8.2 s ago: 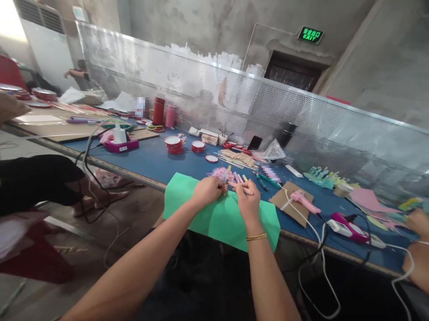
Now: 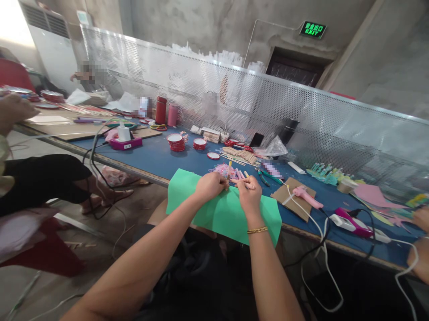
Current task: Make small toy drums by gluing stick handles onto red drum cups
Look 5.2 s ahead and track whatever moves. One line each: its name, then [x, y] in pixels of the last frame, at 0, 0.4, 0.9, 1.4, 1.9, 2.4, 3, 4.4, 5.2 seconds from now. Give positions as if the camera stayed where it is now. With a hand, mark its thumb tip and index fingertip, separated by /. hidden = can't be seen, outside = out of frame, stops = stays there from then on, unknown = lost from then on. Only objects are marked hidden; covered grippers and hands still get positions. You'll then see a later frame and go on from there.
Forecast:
peach-brown marker: [242, 183] [242, 183] [251, 180] [252, 181] [249, 181] [243, 182] stops
right hand: [241, 180]/[241, 187] [241, 180]/[242, 187] [247, 174]/[245, 173] [249, 173]/[243, 171] [244, 177]/[245, 176] [243, 179]/[243, 187] stops

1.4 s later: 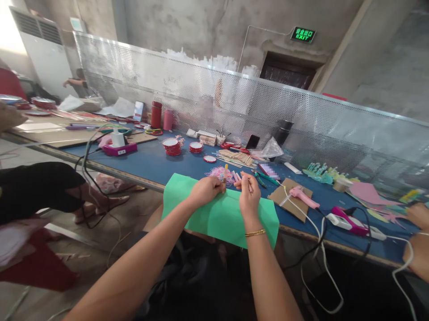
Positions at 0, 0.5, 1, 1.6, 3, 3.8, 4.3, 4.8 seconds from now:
peach-brown marker: [249, 184] [245, 183] [240, 185] stops
right hand: [245, 175]/[240, 174] [241, 179]/[242, 179] [239, 182]/[240, 190] stops

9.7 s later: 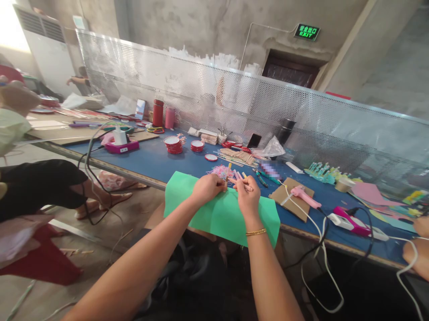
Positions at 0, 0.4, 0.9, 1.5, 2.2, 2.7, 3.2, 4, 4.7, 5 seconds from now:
wooden stick with yellow tip: [228, 173] [228, 173] [228, 173] [228, 173] [228, 173] [228, 173] [227, 173] [227, 170] [212, 163] [210, 167]
peach-brown marker: [241, 184] [241, 184] [240, 184] [241, 184] [241, 184] [241, 184] [240, 183] [244, 183] [256, 177] [253, 177]
left hand: [223, 188]/[223, 192] [223, 188]/[223, 192] [223, 188]/[223, 192] [223, 188]/[223, 192] [223, 188]/[223, 192] [223, 188]/[223, 192] [223, 188]/[223, 192] [226, 183]/[223, 191] [207, 173]/[208, 174] [207, 171]/[205, 172]
right hand: [239, 180]/[240, 188] [239, 180]/[240, 188] [239, 180]/[240, 189] [241, 180]/[242, 189] [240, 181]/[240, 189] [241, 181]/[241, 189] [240, 180]/[240, 189] [238, 176]/[235, 178] [251, 175]/[250, 173] [252, 179]/[250, 176]

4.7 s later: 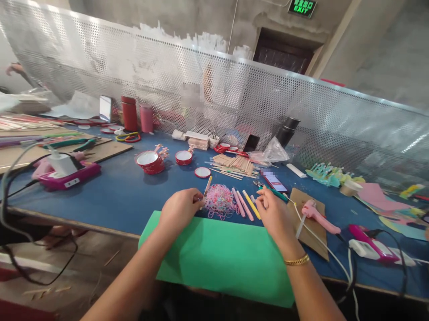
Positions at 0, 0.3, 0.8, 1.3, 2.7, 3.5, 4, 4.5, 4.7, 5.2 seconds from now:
wooden stick with yellow tip: [207, 187] [204, 192] [205, 191] [205, 191] [205, 191] [205, 191] [200, 193] [201, 179] [205, 171] [221, 181]
peach-brown marker: [264, 201] [257, 194] [252, 192] [251, 202] [249, 221] [242, 179] stops
pink hot glue gun: [317, 216] [317, 216] [317, 216] [317, 216] [317, 216] [317, 216] [313, 212] [342, 201] [351, 200] [253, 201]
left hand: [202, 203]/[202, 203] [200, 200]/[199, 199] [229, 202]/[229, 196] [224, 200]/[221, 206] [231, 208]/[229, 219] [199, 197]/[196, 201] [196, 198]/[197, 200] [197, 188]/[197, 194] [210, 183]/[208, 189] [232, 198]/[228, 206]
right hand: [257, 200]/[256, 195] [257, 199]/[253, 194] [242, 198]/[242, 192] [244, 216]/[237, 201] [243, 233]/[238, 229] [308, 214]/[307, 208] [320, 219]/[316, 213] [333, 210]/[330, 208] [325, 206]/[321, 196] [231, 207]/[232, 200]

